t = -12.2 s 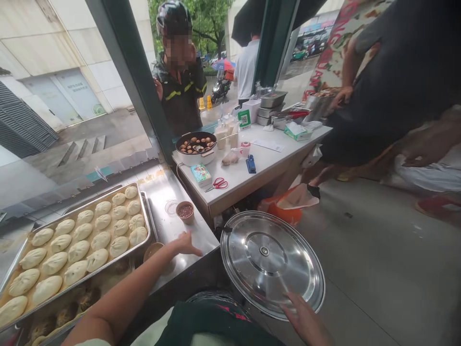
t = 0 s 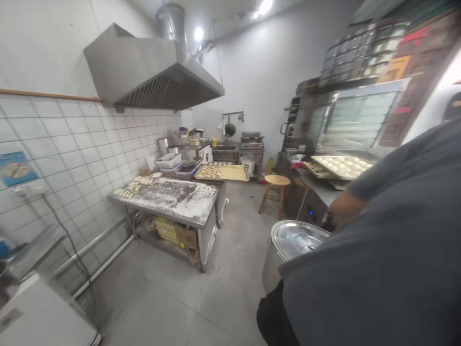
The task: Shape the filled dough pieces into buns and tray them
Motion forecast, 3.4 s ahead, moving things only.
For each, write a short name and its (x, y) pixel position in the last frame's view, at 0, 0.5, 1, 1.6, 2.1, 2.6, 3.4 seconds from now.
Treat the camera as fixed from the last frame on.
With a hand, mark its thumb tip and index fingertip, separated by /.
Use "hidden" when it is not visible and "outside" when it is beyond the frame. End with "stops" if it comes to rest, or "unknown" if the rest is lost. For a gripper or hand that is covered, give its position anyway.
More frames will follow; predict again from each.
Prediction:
scallion-filled dough piece: hidden hidden (137, 192) (137, 192) (138, 192) (141, 191) (154, 176)

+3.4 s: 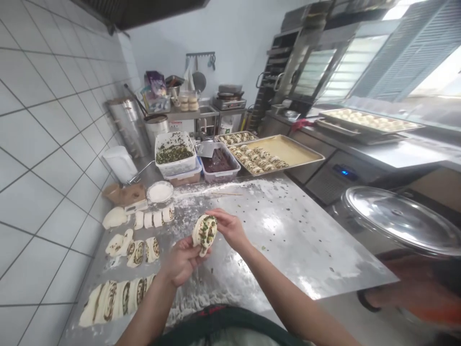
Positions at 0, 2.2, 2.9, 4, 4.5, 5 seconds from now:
scallion-filled dough piece: (205, 234) (273, 217) stops
scallion-filled dough piece: (152, 250) hidden (209, 243) (243, 243) (265, 217) (268, 221)
right hand: (213, 221)/(207, 214) (204, 234)/(202, 232) (223, 229)/(218, 227) (252, 240)/(246, 247) (270, 222)/(271, 220) (267, 234)/(262, 225)

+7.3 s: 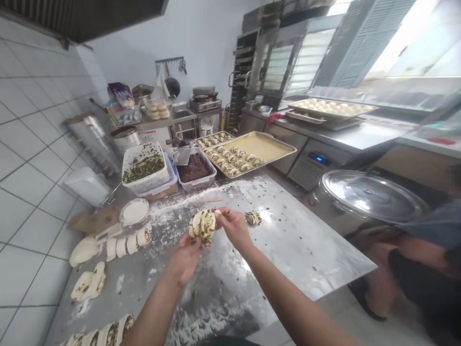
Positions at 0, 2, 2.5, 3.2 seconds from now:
scallion-filled dough piece: (203, 226) (225, 226) stops
scallion-filled dough piece: (125, 328) (125, 328) (111, 341) (181, 270)
left hand: (202, 236)/(202, 229) (178, 280)/(178, 270) outside (173, 285)/(182, 276)

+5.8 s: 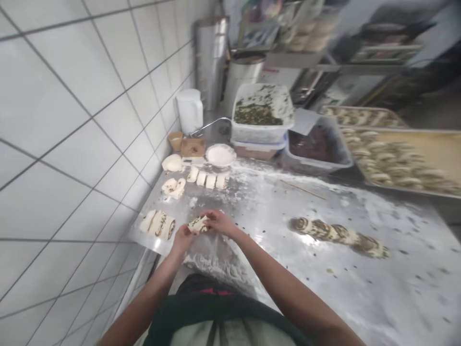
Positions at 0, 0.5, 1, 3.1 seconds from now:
scallion-filled dough piece: (199, 225) (279, 230) (318, 232) hidden
left hand: (199, 232)/(194, 225) (285, 234)/(282, 231) (344, 246)/(334, 239) (167, 236)/(163, 239)
right hand: (204, 224)/(200, 216) (327, 229)/(319, 224) (361, 238)/(349, 237) (172, 223)/(169, 221)

